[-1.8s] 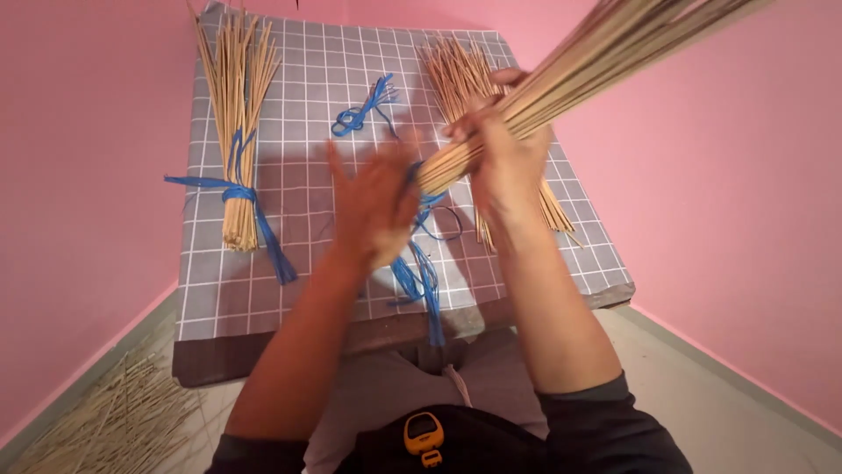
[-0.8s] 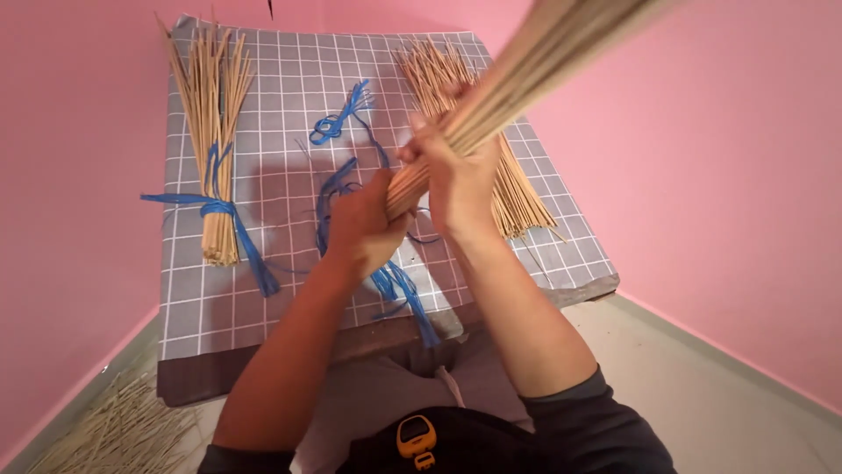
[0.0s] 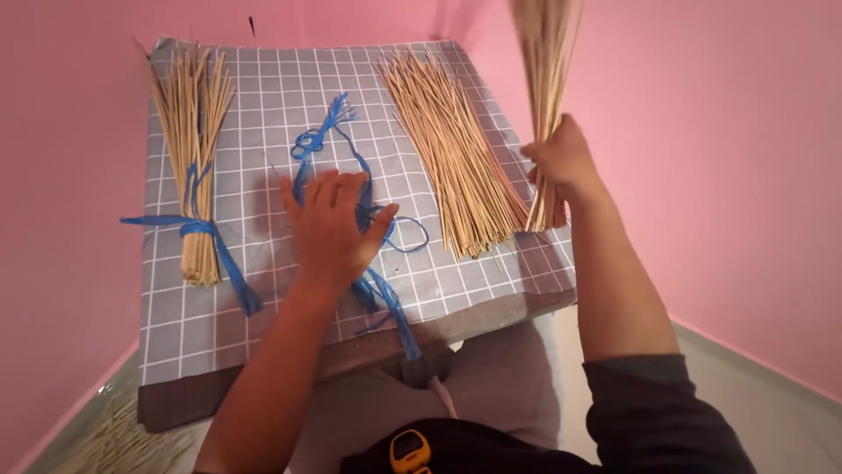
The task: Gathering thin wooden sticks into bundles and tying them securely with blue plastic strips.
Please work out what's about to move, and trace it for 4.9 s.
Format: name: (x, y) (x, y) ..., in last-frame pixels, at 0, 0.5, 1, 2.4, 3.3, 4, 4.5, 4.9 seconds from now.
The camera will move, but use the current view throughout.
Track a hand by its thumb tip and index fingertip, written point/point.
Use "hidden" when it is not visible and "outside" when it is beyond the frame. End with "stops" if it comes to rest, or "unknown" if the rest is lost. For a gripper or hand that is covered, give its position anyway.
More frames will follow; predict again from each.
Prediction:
bundle of thin wooden sticks: (547, 99) (487, 141) (485, 139) hidden hidden hidden hidden hidden
bundle of thin wooden sticks: (192, 161) (192, 161) (192, 161) (167, 93) (385, 98) (375, 107) (409, 120) (428, 123)
blue plastic strip: (299, 184) (302, 254) stops
blue plastic strip: (197, 228) (197, 228) (197, 228) (191, 179) (420, 200) (393, 201) (397, 216) (402, 222)
left hand: (399, 207)/(367, 178) (397, 198)/(371, 172) (301, 175)/(274, 145) (196, 137)/(182, 125) (312, 152)/(275, 140) (393, 206)/(395, 208) (435, 234)/(404, 200) (423, 228)/(403, 203)
right hand: (527, 146)/(550, 126) (495, 161)/(511, 154) (483, 165)/(496, 160) (481, 156)/(501, 147) (412, 224)/(445, 160) (393, 245)/(437, 179) (415, 235)/(416, 228) (427, 233)/(427, 222)

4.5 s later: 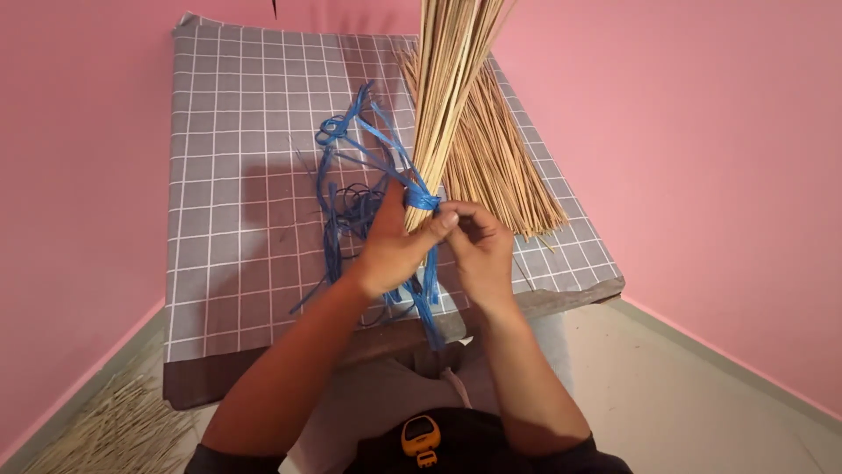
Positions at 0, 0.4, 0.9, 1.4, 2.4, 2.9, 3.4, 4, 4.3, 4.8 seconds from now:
bundle of thin wooden sticks: (442, 103) (461, 107) (488, 104) (501, 109) (518, 96) (507, 103) (517, 118) (547, 122) (548, 117) (529, 98)
blue plastic strip: (422, 199) (427, 205) (437, 210) (439, 211) (416, 197) (420, 208) (414, 197) (427, 179) (433, 185) (404, 200)
left hand: (463, 217)/(429, 183) (449, 211)/(427, 187) (457, 229)/(434, 183) (451, 226)/(449, 227) (417, 199)/(416, 177) (373, 159)/(374, 158) (438, 221)/(426, 167) (356, 163)/(360, 158) (313, 158)/(269, 104) (423, 211)/(413, 170)
right hand: (439, 219)/(440, 212) (452, 217)/(452, 206) (453, 220)/(455, 204) (479, 217)/(484, 214) (452, 130)/(460, 101) (450, 118)/(465, 105) (467, 112)/(483, 104) (493, 107)/(512, 102) (489, 108)/(504, 105) (452, 117)/(465, 115)

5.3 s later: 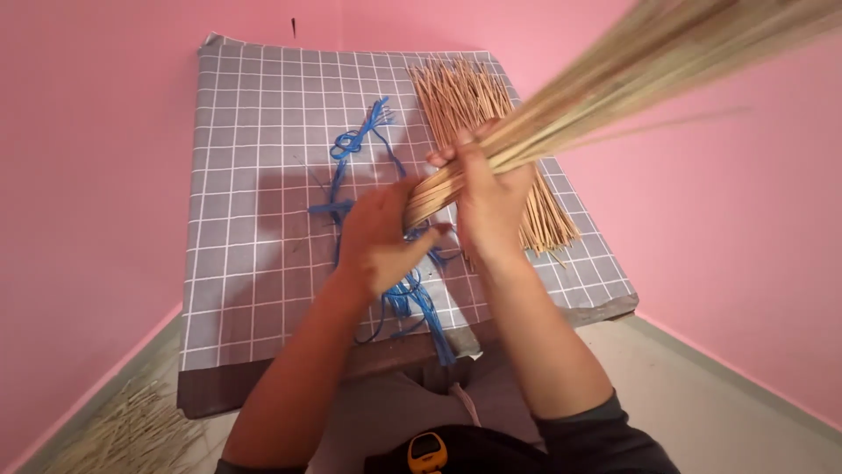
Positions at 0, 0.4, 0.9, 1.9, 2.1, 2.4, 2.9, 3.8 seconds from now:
bundle of thin wooden sticks: (542, 125) (446, 109) (557, 104) (500, 156) (514, 157) hidden hidden hidden
blue plastic strip: (412, 233) (370, 235) (317, 238) (311, 241) stops
left hand: (431, 235)/(413, 191) (414, 223)/(401, 196) (422, 230)/(403, 197) (419, 224)/(412, 195) (418, 221)/(412, 194) (406, 197)/(407, 190) (518, 389)/(547, 351) (459, 445)/(468, 391)
right hand: (455, 132)/(469, 128) (364, 176)/(373, 152) (527, 114)/(556, 72) (483, 175)/(505, 155) (494, 171)/(516, 150) (569, 193)/(578, 173) (590, 256)/(596, 243) (564, 271)/(570, 273)

